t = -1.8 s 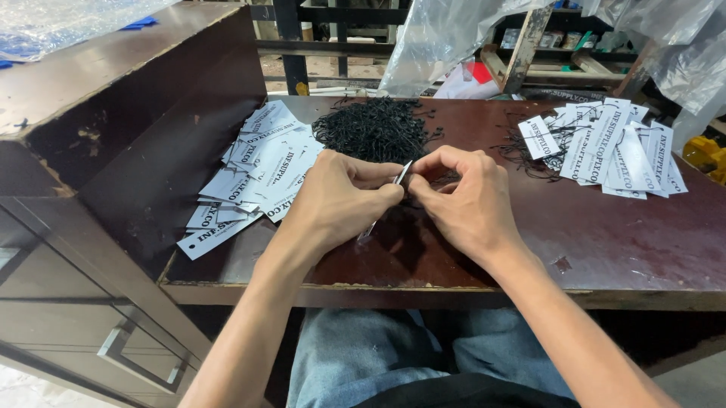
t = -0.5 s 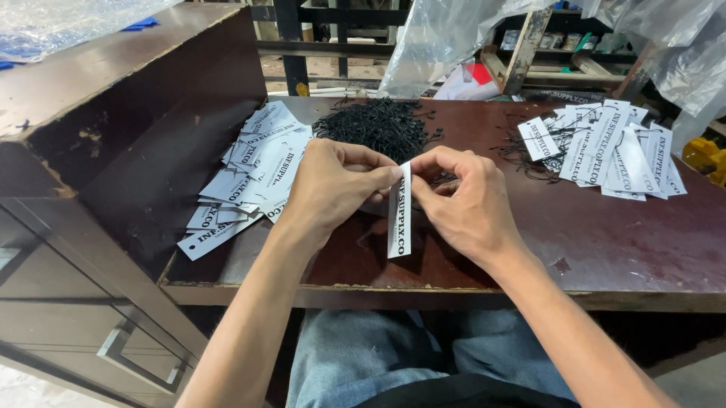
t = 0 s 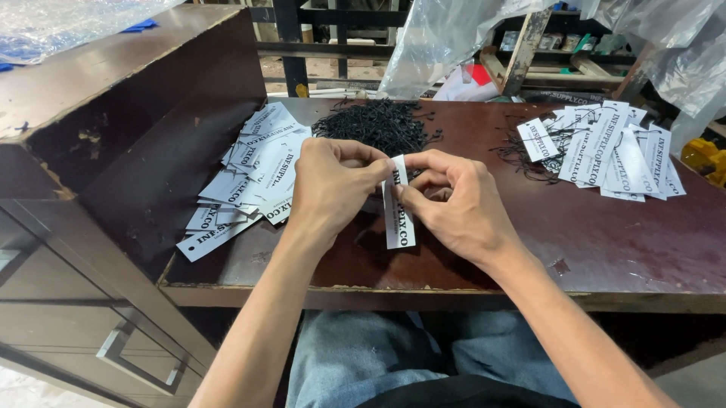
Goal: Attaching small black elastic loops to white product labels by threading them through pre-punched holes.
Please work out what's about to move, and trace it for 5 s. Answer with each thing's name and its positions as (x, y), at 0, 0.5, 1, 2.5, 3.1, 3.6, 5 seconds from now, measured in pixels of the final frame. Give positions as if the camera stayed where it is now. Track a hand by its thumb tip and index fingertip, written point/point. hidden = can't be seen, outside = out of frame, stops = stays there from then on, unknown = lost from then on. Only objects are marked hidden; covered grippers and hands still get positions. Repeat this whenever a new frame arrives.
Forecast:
white product label: (397, 204) (399, 201) (399, 198) (589, 120) (593, 131) (598, 146) (598, 146)
small black elastic loop: (392, 167) (377, 158) (390, 157) hidden hidden hidden hidden
left hand: (384, 169)/(389, 165) (341, 150)/(346, 146) (281, 144)/(282, 136) (287, 173)/(286, 175) (289, 170)/(295, 167) (348, 192)/(361, 181) (372, 165)/(376, 173)
right hand: (397, 192)/(391, 167) (401, 190)/(395, 165) (407, 185)/(403, 161) (595, 113)/(605, 107) (554, 133)/(549, 134) (430, 187)/(425, 180) (372, 194)/(368, 177)

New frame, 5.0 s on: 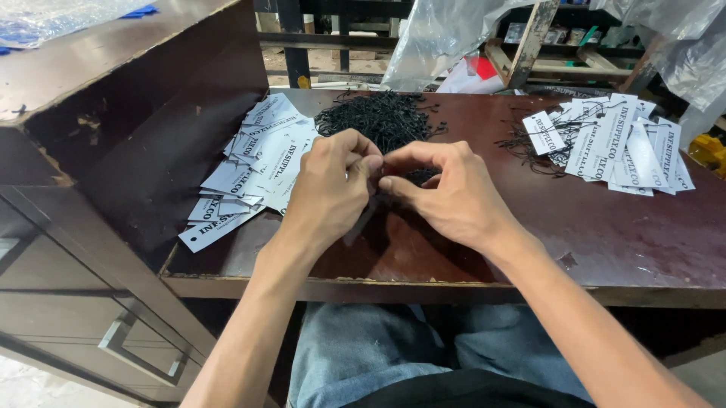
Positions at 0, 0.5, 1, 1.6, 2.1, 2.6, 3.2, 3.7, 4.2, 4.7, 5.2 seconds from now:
white product label: (305, 189) (305, 189) (305, 189) (305, 189) (305, 189) (305, 189) hidden hidden (329, 181) (329, 178) (350, 197)
small black elastic loop: hidden hidden hidden hidden (449, 158) (446, 163) (382, 180) (384, 179) (393, 174) stops
left hand: (377, 157)/(382, 165) (404, 181)/(394, 167) (359, 152)/(363, 155) (345, 152)/(347, 141) (329, 167)/(337, 156) (310, 151)/(313, 139) (378, 172)/(383, 165) (383, 165)/(382, 157) (330, 180)/(333, 170) (335, 181)/(340, 153) (364, 166)/(374, 147)
right hand: (377, 185)/(373, 168) (404, 155)/(401, 155) (414, 159)/(414, 152) (444, 170)/(440, 162) (464, 162)/(459, 152) (464, 162)/(452, 154) (394, 183)/(385, 162) (392, 176)/(386, 159) (402, 175)/(392, 171) (396, 179)/(393, 176) (394, 178)/(391, 176)

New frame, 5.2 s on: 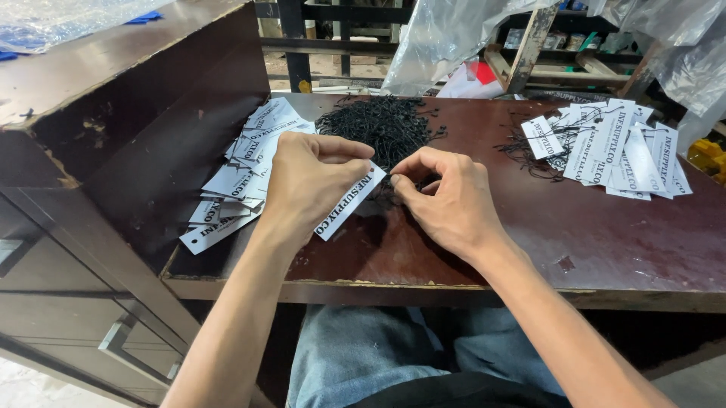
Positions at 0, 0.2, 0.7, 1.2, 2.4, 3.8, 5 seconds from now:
white product label: (349, 201) (357, 199) (365, 201) (371, 202) (381, 186) (377, 160) (408, 144)
small black elastic loop: (389, 178) (392, 175) (394, 170) (394, 167) (372, 150) (363, 124) (401, 111)
left hand: (364, 170)/(374, 151) (368, 171)/(376, 153) (377, 172)/(380, 157) (381, 174)/(388, 161) (360, 151)/(370, 143) (277, 130)/(289, 124) (246, 162)/(252, 157)
right hand: (393, 182)/(390, 180) (393, 178)/(390, 177) (393, 175)/(392, 174) (398, 171)/(395, 171) (399, 161)/(390, 173) (382, 186)/(387, 172) (410, 168)/(418, 160)

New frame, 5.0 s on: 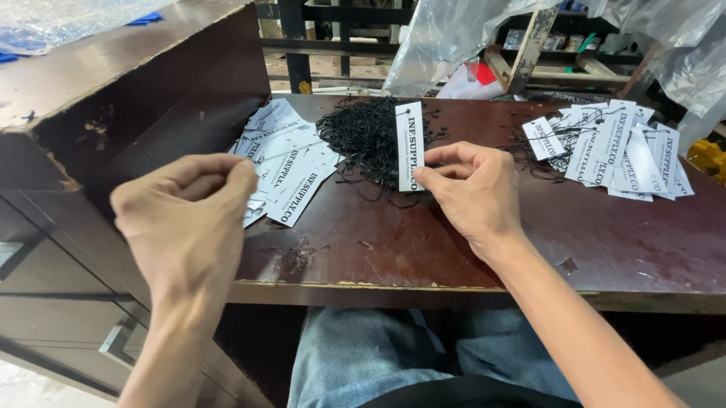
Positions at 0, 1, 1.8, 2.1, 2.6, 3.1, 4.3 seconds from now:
white product label: (411, 146) (619, 128) (619, 137) stops
left hand: (248, 164)/(253, 159) (326, 191)/(330, 196) (356, 191)/(364, 175) (396, 184)/(402, 145) (376, 177)/(379, 163) (414, 185)/(420, 167) (392, 170)/(396, 160)
right hand: (412, 169)/(420, 162) (619, 139)/(634, 143) (424, 177)/(421, 173) (422, 170)/(418, 169) (423, 175)/(425, 163) (418, 172)/(426, 163) (437, 180)/(431, 168)

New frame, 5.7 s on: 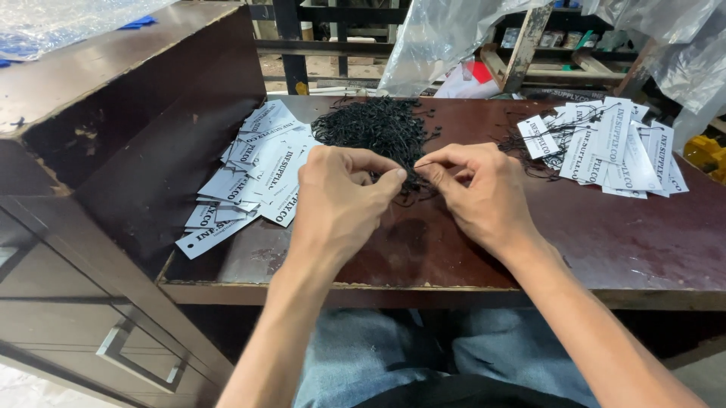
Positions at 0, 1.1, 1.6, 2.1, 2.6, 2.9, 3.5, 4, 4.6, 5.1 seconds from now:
white product label: (287, 192) (287, 192) (287, 192) (287, 192) (287, 192) (311, 167) (364, 171) (399, 175) (402, 198) (408, 189)
small black elastic loop: (411, 172) (437, 152) (423, 181) (413, 182) (414, 175) (413, 173) (411, 173) (417, 172) (422, 169) (421, 166)
left hand: (395, 182)/(406, 179) (307, 188)/(321, 183) (343, 195)/(360, 193) (398, 178)/(406, 179) (313, 176)/(305, 153) (308, 180)/(299, 156) (370, 175)/(372, 155) (405, 177)/(405, 160) (414, 175)/(413, 160) (419, 174)/(418, 158)
right hand: (419, 157)/(418, 162) (451, 148)/(450, 147) (432, 189)/(418, 169) (417, 192)/(412, 174) (421, 179)/(421, 178) (424, 178)/(421, 175) (420, 179)/(420, 179) (417, 179)/(422, 177) (418, 174)/(425, 176) (418, 167)/(423, 170)

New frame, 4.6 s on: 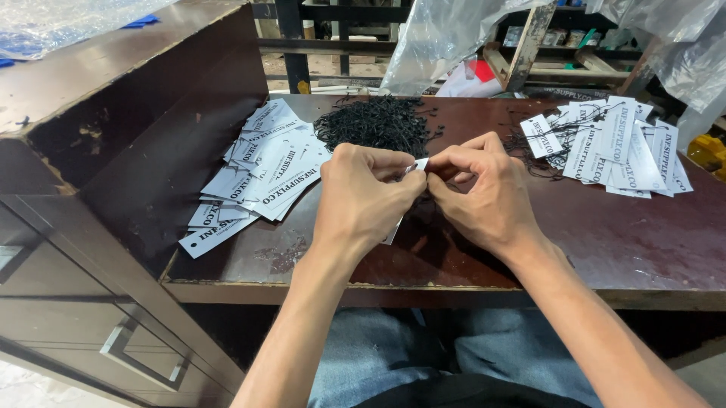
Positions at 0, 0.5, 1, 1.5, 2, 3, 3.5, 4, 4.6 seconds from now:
white product label: (405, 198) (410, 189) (407, 205) (399, 188) (410, 161) (423, 146) (427, 143) (450, 133) (628, 121)
small black elastic loop: (424, 169) (423, 166) (422, 164) (415, 143) (407, 122) (417, 112) (421, 107) (447, 98) hidden
left hand: (416, 175)/(416, 160) (421, 174)/(420, 158) (414, 173)/(418, 164) (401, 150)/(410, 142) (396, 132)/(405, 123) (315, 195)/(319, 186) (289, 207)/(292, 200) (296, 210)/(292, 190) (292, 201)/(293, 200)
right hand: (420, 174)/(427, 176) (420, 167)/(425, 170) (422, 171)/(422, 164) (425, 166)/(427, 169) (416, 180)/(419, 191) (430, 166)/(423, 177) (434, 161)/(427, 171) (456, 155)/(449, 164) (620, 124)/(625, 141)

